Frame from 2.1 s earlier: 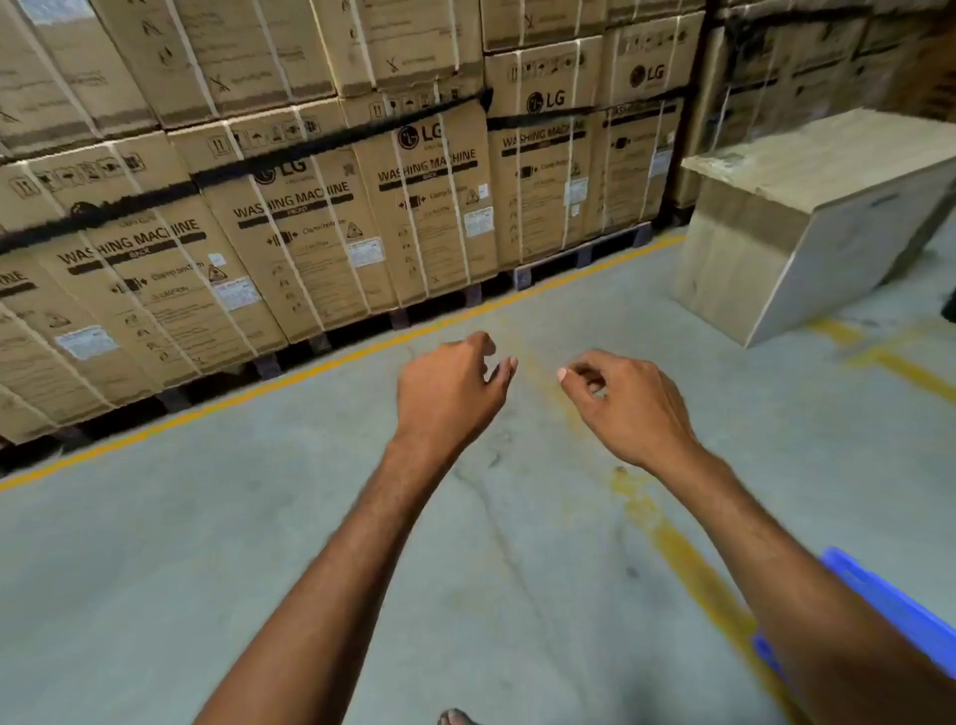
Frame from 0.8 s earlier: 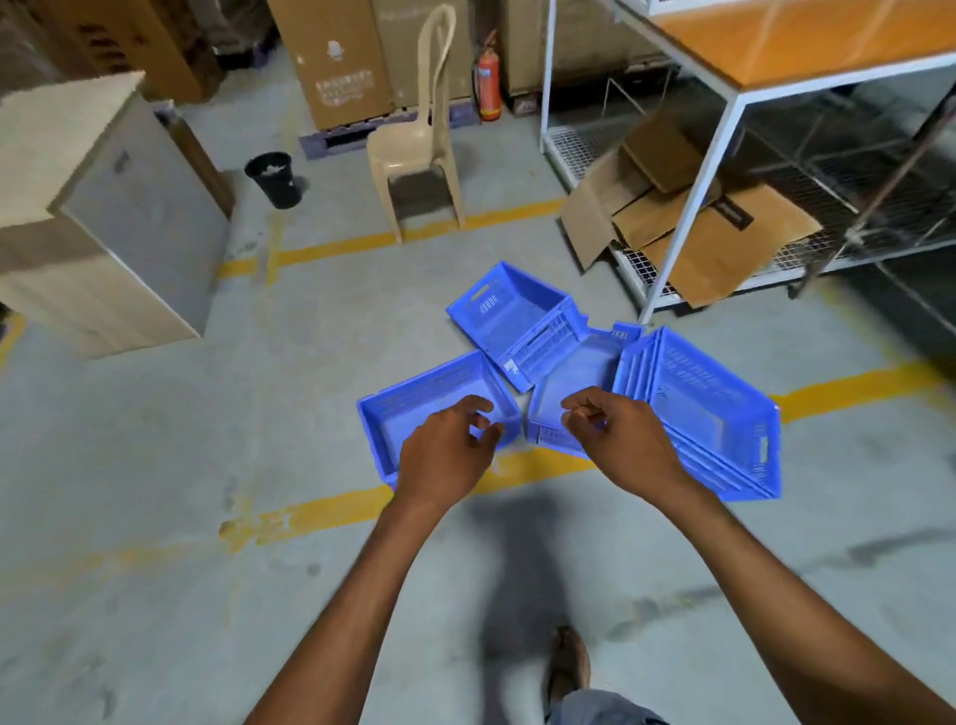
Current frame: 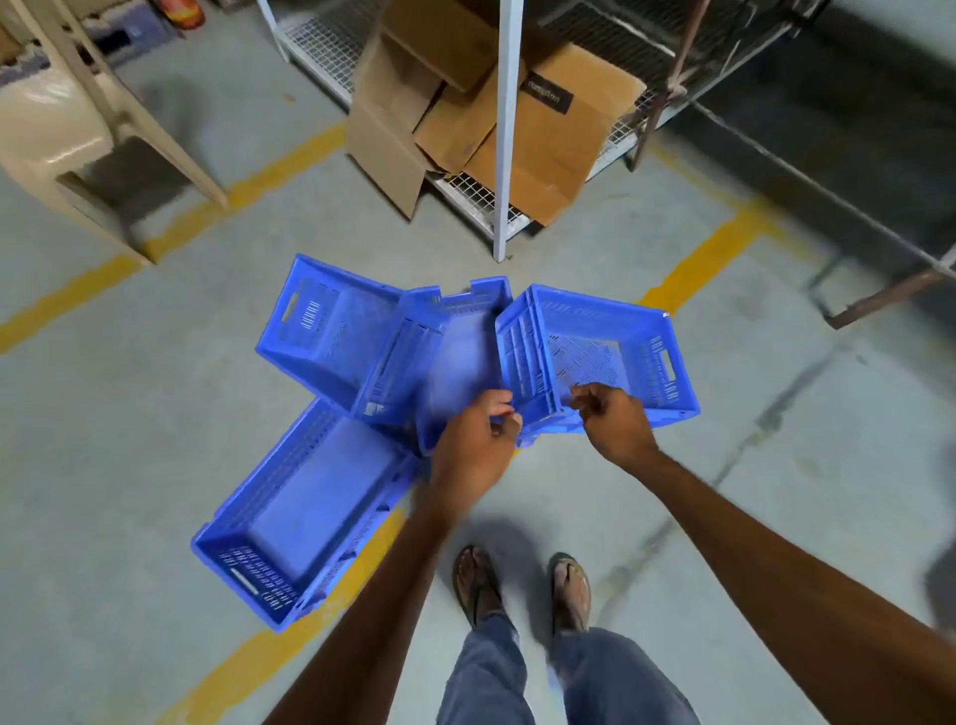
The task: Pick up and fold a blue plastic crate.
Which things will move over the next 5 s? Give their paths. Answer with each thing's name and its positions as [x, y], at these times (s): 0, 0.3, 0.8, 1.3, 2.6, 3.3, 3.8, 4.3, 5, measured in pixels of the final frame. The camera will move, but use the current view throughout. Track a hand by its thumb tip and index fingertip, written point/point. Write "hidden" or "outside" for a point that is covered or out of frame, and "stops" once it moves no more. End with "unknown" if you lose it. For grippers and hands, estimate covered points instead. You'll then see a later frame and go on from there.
blue plastic crate: [597, 359] [597, 359] [598, 351] [571, 340] [539, 229] [482, 307] [461, 375] [342, 507] outside
left hand: [517, 417]/[513, 401] [526, 397]/[522, 387] [552, 381]/[557, 370] [621, 301]/[621, 291] outside [297, 136]/[288, 157] [170, 395]/[168, 416] outside unknown
right hand: [589, 409]/[571, 396] [556, 390]/[557, 386] [564, 378]/[564, 372] [636, 312]/[627, 312] [757, 311]/[772, 286] [735, 290]/[741, 290] [673, 241]/[696, 229] [464, 404]/[493, 418] outside

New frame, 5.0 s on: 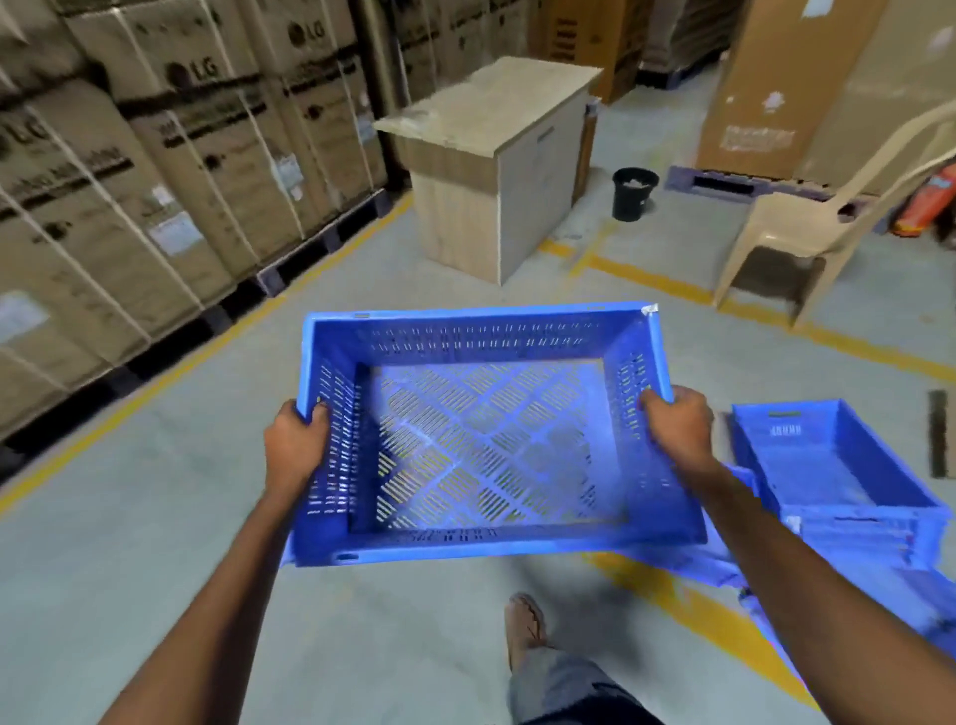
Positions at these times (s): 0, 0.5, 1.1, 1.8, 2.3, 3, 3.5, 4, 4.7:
blue plastic crate: [490, 437] [286, 416] [99, 442] [85, 427] [130, 438] [143, 438] stops
left hand: [314, 406]/[310, 427] [93, 454]/[80, 468] outside outside outside/[11, 486] [22, 468]/[50, 478] [26, 466]/[49, 474] [21, 437]/[23, 446] outside
right hand: [635, 394]/[637, 408] [370, 284]/[376, 313] [159, 330]/[162, 333] [112, 332]/[113, 333] [150, 355]/[161, 366] [167, 370]/[182, 382] [166, 370]/[181, 380] [122, 369]/[134, 370] outside

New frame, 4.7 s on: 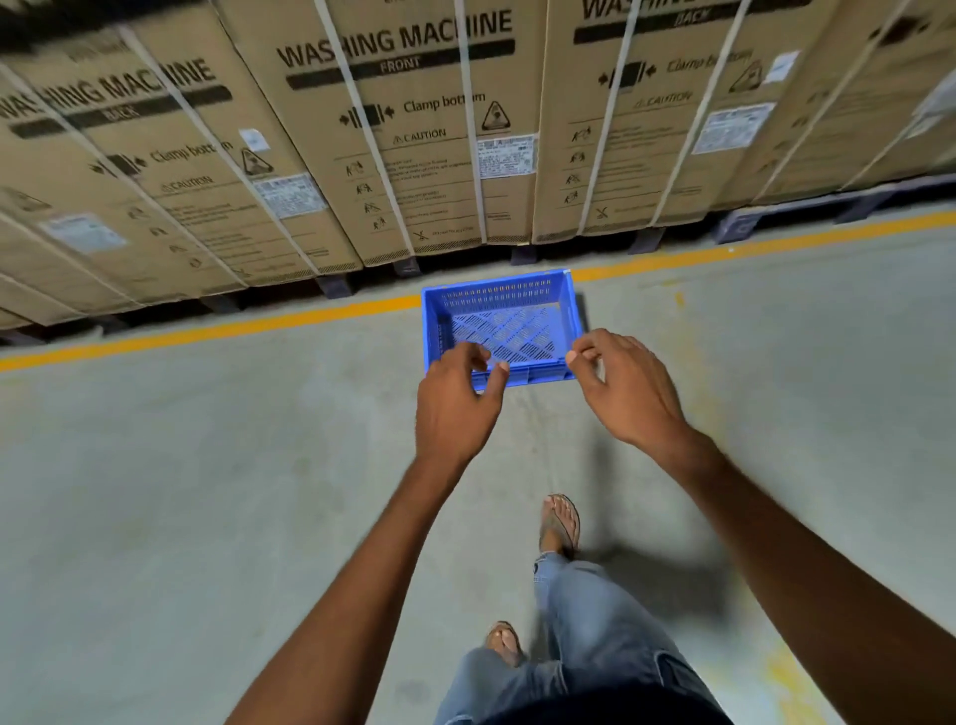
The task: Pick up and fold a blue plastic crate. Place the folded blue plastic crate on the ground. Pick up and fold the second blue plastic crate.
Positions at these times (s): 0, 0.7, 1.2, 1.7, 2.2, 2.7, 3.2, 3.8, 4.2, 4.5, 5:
left hand: [502, 363]/[490, 364] outside outside unknown
right hand: [576, 354]/[578, 354] outside outside unknown

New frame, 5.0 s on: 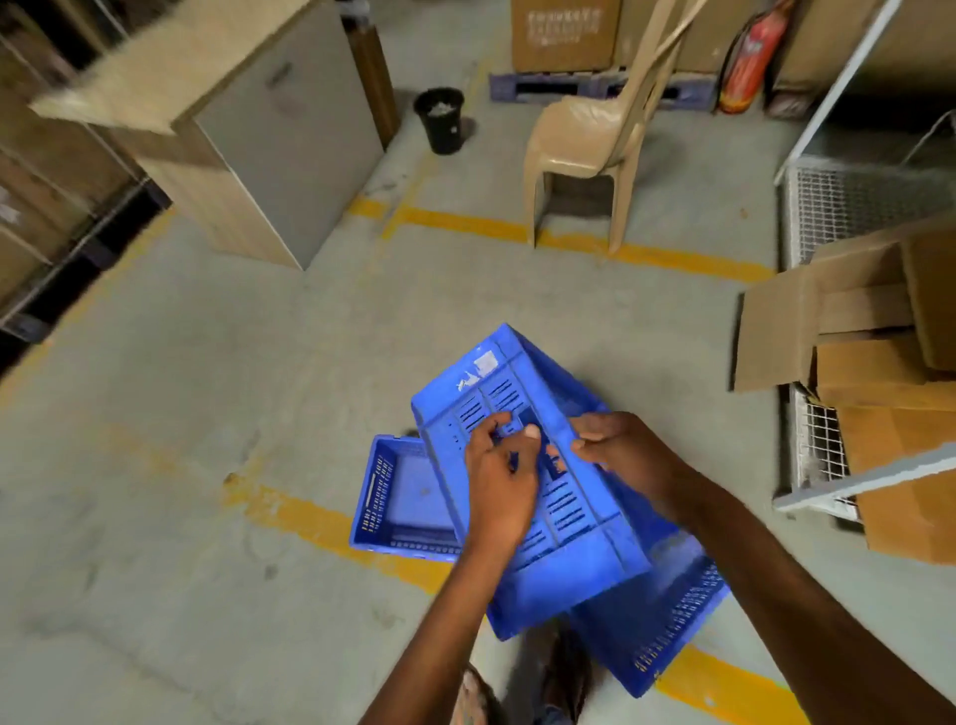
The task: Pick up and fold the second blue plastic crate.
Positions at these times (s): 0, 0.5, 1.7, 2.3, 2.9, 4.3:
blue plastic crate: [541, 478] [430, 546] outside outside outside outside
left hand: [532, 431]/[551, 438] [387, 558]/[365, 525] outside outside outside outside
right hand: [574, 452]/[572, 461] [430, 590]/[376, 572] outside outside [63, 507]/[99, 482] outside

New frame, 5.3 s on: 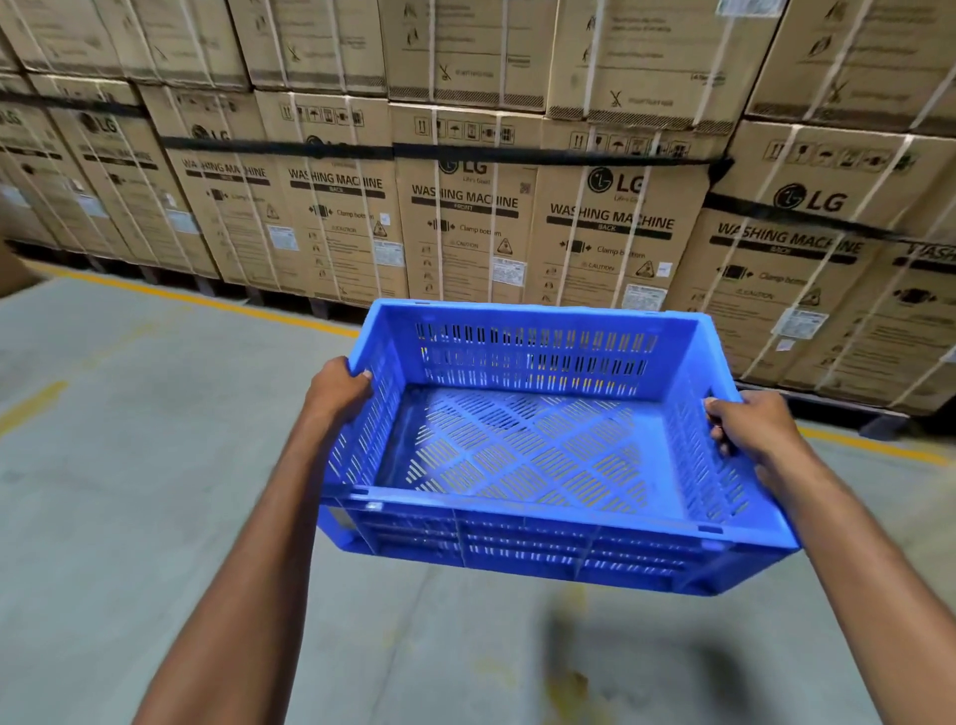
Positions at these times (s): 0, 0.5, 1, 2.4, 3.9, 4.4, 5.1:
blue plastic crate: [541, 445] [523, 440] [531, 437] [420, 334] [456, 334] [469, 340] [463, 338]
left hand: [364, 376]/[359, 384] [367, 377]/[363, 389] [380, 381]/[367, 391] [330, 313]/[325, 319] [407, 316]/[405, 319] [424, 321]/[423, 322] [454, 328]/[449, 334]
right hand: [708, 403]/[710, 414] [671, 408]/[672, 414] [672, 391]/[680, 388] [522, 328]/[523, 340] [513, 335]/[512, 340] [523, 339]/[523, 344] [489, 345]/[486, 347]

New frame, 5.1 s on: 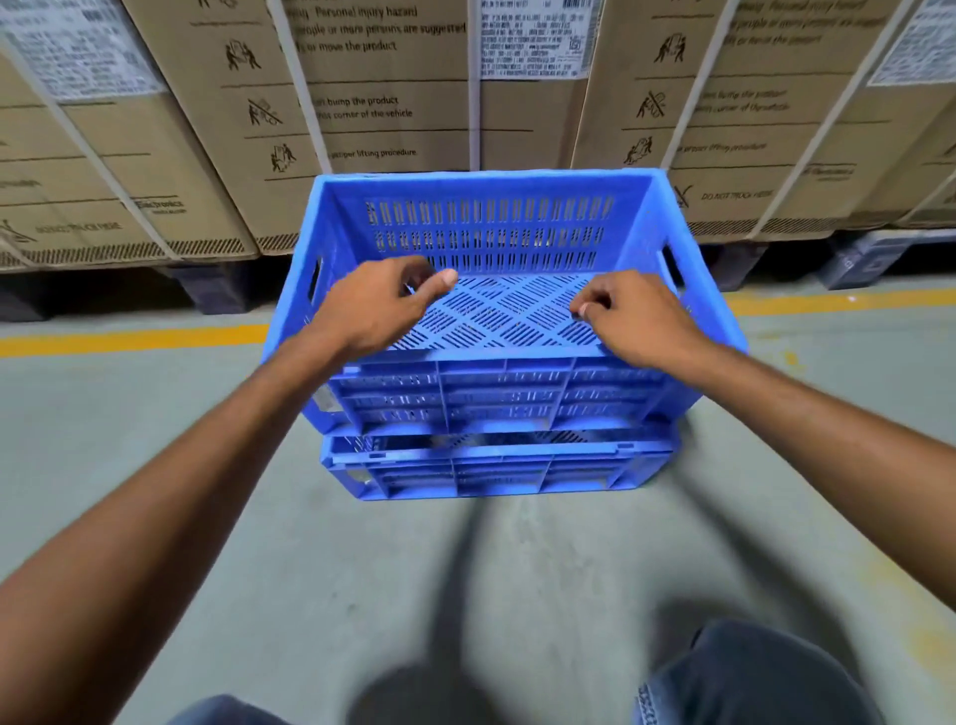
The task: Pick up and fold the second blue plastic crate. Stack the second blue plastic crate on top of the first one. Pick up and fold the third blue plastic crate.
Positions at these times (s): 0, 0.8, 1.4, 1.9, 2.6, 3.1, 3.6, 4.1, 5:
blue plastic crate: [500, 303] [503, 316] [500, 326] [499, 345] [499, 345] [499, 345] [499, 345] hidden hidden
left hand: [454, 273]/[429, 299] [459, 404]/[446, 356] [455, 409]/[437, 384] outside unknown
right hand: [593, 302]/[579, 310] [566, 392]/[603, 387] [569, 399]/[583, 383] [895, 23]/outside unknown

